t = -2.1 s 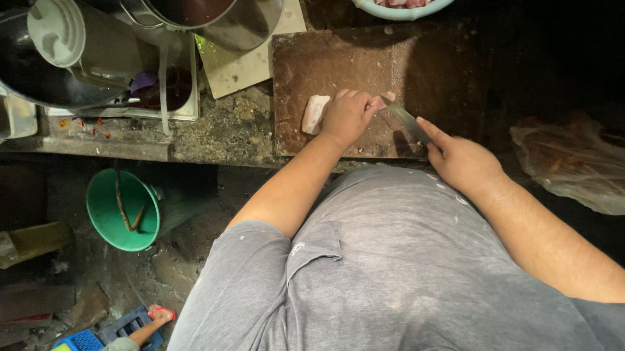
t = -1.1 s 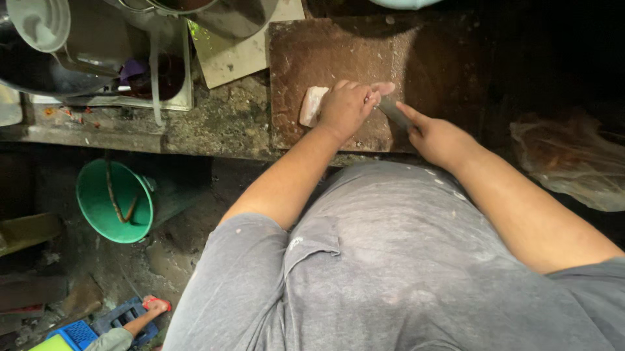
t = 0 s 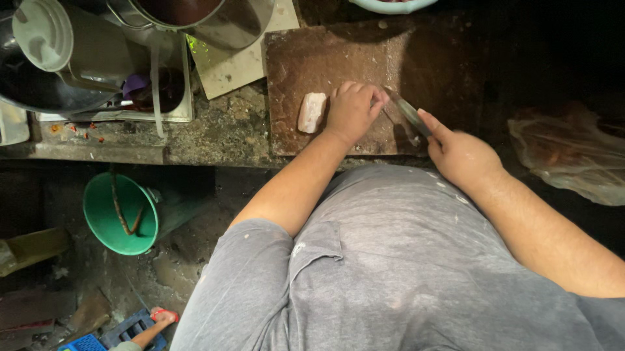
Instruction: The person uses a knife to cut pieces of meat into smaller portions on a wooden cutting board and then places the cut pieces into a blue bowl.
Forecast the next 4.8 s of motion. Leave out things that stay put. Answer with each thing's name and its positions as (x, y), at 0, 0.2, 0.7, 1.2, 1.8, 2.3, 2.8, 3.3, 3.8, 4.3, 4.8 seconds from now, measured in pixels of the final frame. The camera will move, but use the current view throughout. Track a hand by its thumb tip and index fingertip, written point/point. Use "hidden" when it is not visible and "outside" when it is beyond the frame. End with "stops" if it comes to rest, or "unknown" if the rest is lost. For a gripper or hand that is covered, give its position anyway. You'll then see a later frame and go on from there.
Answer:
kitchen knife with blue handle: (412, 117) (413, 119) (395, 103) (417, 136) (426, 142) (426, 141) (429, 137) (443, 134) (431, 128) (417, 130) (436, 117)
small pink piece of meat: (379, 98) (379, 100) (381, 97) (375, 90) (392, 90) hidden hidden hidden hidden hidden hidden
white fatty chunk of pork: (311, 112) (311, 112) (311, 112) (311, 112) (311, 112) (311, 112) (311, 112) (311, 112) (311, 112) (322, 112) (366, 105)
left hand: (383, 104)/(379, 100) (384, 103)/(378, 100) (383, 105)/(377, 102) (356, 89)/(362, 75) (394, 99)/(394, 89) (362, 75)/(366, 72) outside outside (340, 34)/(331, 15) (327, 120)/(322, 107) (367, 104)/(361, 86)
right hand: (431, 145)/(421, 110) (432, 143)/(420, 108) (409, 127)/(400, 93) (437, 157)/(424, 126) (447, 162)/(432, 131) (446, 159)/(431, 131) (449, 155)/(434, 126) (463, 152)/(449, 124) (447, 149)/(445, 121) (434, 150)/(432, 121) (444, 144)/(456, 128)

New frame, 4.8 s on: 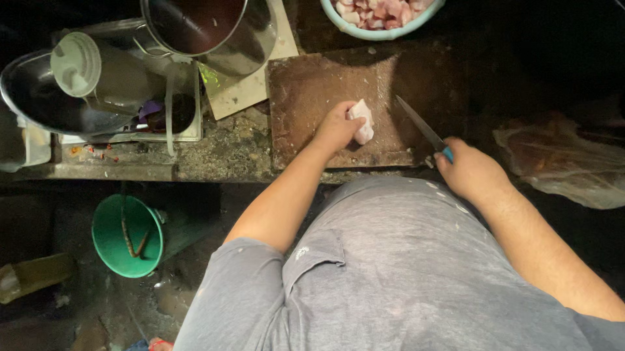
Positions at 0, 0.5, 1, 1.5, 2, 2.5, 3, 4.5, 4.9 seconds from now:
kitchen knife with blue handle: (428, 132) (418, 129) (396, 126) (378, 102) (378, 104) (383, 117) (406, 144) (408, 120) (406, 123)
white fatty chunk of pork: (361, 122) (383, 108) (384, 106) (385, 107) (387, 106) (384, 109) (386, 98) stops
pink slice of pork: hidden hidden hidden hidden hidden hidden (363, 126) (371, 105) (359, 108)
left hand: (363, 122)/(357, 105) (370, 114)/(365, 98) (375, 127)/(373, 117) (377, 128)/(375, 117) (378, 130)/(376, 118) (378, 131)/(376, 121) (360, 142)/(355, 131) (366, 110)/(367, 102) (352, 112)/(353, 103)
right hand: (437, 157)/(447, 142) (428, 149)/(440, 143) (410, 147)/(419, 150) (392, 125)/(401, 128) (393, 129)/(402, 130) (399, 139)/(406, 139) (430, 175)/(440, 173) (419, 144)/(427, 139) (419, 149)/(425, 136)

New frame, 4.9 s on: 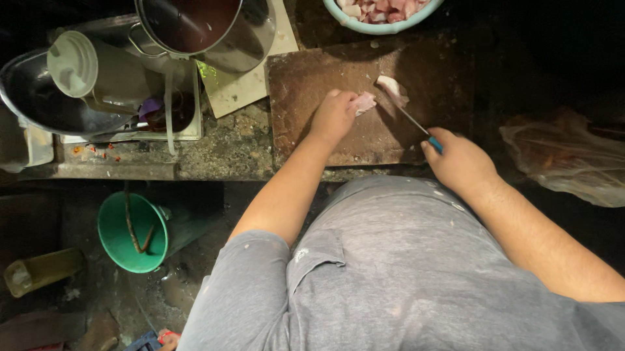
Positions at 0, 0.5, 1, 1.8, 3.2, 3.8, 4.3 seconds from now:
kitchen knife with blue handle: (410, 118) (389, 119) (363, 104) (396, 120) (379, 123) (386, 124) (401, 118)
pink slice of pork: (362, 102) (361, 100) (359, 102) (358, 108) (360, 114) (355, 113) (369, 116)
left hand: (355, 107)/(356, 98) (352, 102)/(351, 100) (352, 106)/(353, 101) (351, 112)/(348, 107) (354, 118)/(353, 113) (349, 120)/(345, 113) (369, 118)/(371, 109)
right hand: (425, 145)/(430, 131) (406, 134)/(404, 125) (383, 120)/(383, 112) (415, 136)/(416, 128) (396, 142)/(394, 132) (407, 141)/(405, 132) (418, 137)/(417, 131)

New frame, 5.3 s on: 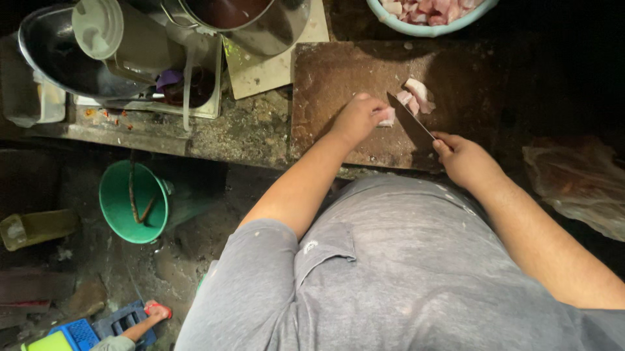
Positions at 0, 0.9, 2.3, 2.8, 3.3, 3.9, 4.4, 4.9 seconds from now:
kitchen knife with blue handle: (417, 121) (412, 132) (410, 132) (407, 125) (416, 136) (410, 121) (404, 129) (396, 129)
pink slice of pork: (386, 117) (387, 118) (384, 113) (385, 113) (383, 119) (376, 107) (379, 117) (378, 122)
left hand: (389, 114)/(387, 109) (380, 121)/(380, 116) (381, 114)/(375, 114) (376, 119)/(377, 111) (377, 117)/(375, 114) (378, 111)/(372, 109) (378, 118)/(374, 115) (377, 120)/(373, 119)
right hand: (434, 145)/(432, 136) (431, 150)/(429, 141) (427, 146)/(427, 137) (418, 140)/(421, 135) (438, 148)/(435, 143) (426, 138)/(429, 133) (421, 148)/(430, 150) (412, 146)/(418, 148)

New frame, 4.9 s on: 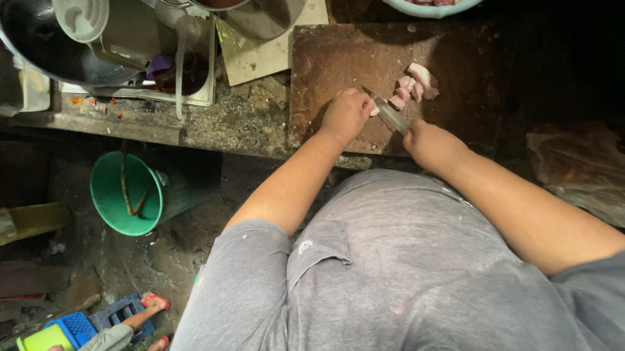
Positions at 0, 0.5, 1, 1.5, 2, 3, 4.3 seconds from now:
kitchen knife with blue handle: (392, 116) (414, 132) (444, 126) (470, 118) (474, 118) stops
white fatty chunk of pork: (423, 79) (423, 79) (423, 79) (423, 79) (423, 79) (423, 79) (411, 88)
pink slice of pork: (373, 108) (395, 103) (395, 96) hidden hidden hidden hidden
left hand: (372, 106)/(368, 105) (360, 96)/(357, 95) (389, 113)/(386, 80) (424, 101)/(432, 82) (398, 103)/(405, 90) (383, 114)/(393, 110) (398, 89)/(408, 83)
right hand: (408, 134)/(414, 135) (438, 150)/(444, 152) (457, 146)/(463, 149) (482, 139)/(490, 138) (484, 137)/(492, 139) (481, 139)/(492, 136) (480, 141)/(491, 131)

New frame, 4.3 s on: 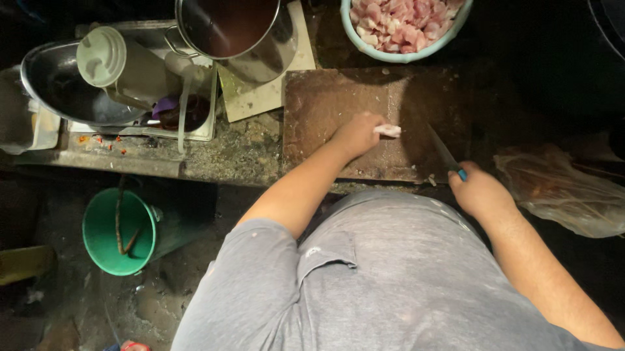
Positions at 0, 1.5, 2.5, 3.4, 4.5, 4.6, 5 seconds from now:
kitchen knife with blue handle: (446, 156) (435, 157) (392, 158) (399, 174) (400, 152) stops
white fatty chunk of pork: (388, 131) (366, 113) (369, 126) (369, 129) (376, 124) stops
left hand: (377, 132)/(385, 126) (369, 115)/(373, 106) (365, 139)/(360, 138) (342, 130)/(343, 130) (374, 133)/(369, 131) stops
right hand: (451, 174)/(460, 166) (440, 175)/(449, 166) (407, 180)/(396, 152) (417, 194)/(403, 163) (414, 174)/(405, 140) stops

